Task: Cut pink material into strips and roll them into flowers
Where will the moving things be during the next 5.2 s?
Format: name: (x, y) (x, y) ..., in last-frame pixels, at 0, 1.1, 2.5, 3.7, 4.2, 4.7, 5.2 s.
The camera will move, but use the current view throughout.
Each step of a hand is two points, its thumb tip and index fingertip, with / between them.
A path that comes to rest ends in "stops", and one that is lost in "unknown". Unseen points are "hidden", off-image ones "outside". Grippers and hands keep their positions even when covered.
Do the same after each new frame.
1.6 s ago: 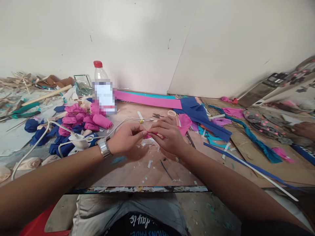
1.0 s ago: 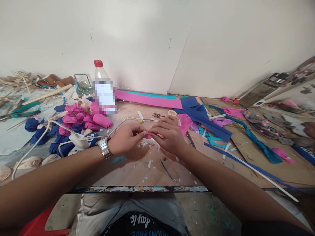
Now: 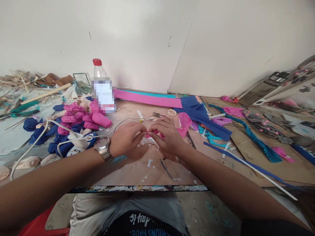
crumpled pink fabric strip: (156, 135) (158, 137) (153, 134) (159, 135) (161, 136) stops
left hand: (146, 132)/(145, 133) (149, 134)/(147, 137) (151, 135)/(147, 142) (147, 133)/(149, 133) (148, 132)/(147, 133) (148, 132)/(150, 132) (147, 130)/(148, 131)

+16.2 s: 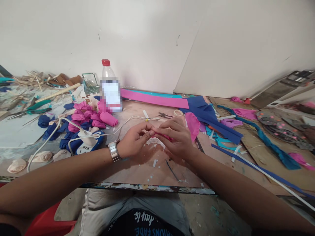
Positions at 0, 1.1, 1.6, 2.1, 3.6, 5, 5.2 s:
left hand: (157, 130)/(156, 134) (155, 129)/(153, 125) (152, 129)/(154, 129) (156, 133)/(156, 133) (155, 134)/(158, 133) stops
right hand: (155, 134)/(152, 131) (155, 133)/(158, 133) (153, 134)/(156, 133) (153, 136)/(157, 134) (154, 136)/(160, 135) stops

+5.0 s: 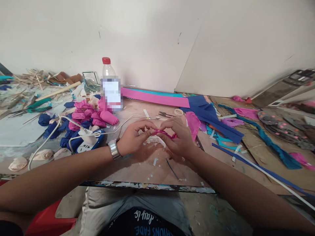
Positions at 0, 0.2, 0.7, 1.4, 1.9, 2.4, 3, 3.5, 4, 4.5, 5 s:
left hand: (156, 130)/(158, 131) (157, 131)/(159, 131) (158, 132)/(159, 131) (154, 127)/(158, 127) (156, 129)/(158, 131) (158, 129)/(158, 133) (157, 129)/(154, 124) (157, 127)/(154, 127) (157, 126)/(152, 132) (156, 127)/(152, 128) (155, 129)/(154, 128)
right hand: (156, 133)/(160, 132) (157, 132)/(161, 132) (156, 132)/(160, 133) (157, 130)/(158, 131) (158, 130)/(159, 131) (157, 131)/(154, 130) (162, 125)/(159, 124) (162, 126)/(160, 126) (162, 125)/(160, 125) (158, 127)/(157, 127) (155, 130)/(156, 130)

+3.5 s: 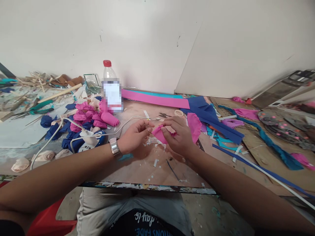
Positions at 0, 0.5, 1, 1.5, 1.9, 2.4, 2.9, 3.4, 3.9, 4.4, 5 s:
right hand: (162, 127)/(160, 127) (162, 126)/(160, 126) (158, 129)/(157, 128) (156, 132)/(156, 131) (156, 132)/(158, 131) (156, 132)/(158, 132) (157, 133)/(158, 133) (158, 132)/(159, 133) (157, 131)/(160, 132) (155, 133)/(157, 129) (161, 127)/(161, 126)

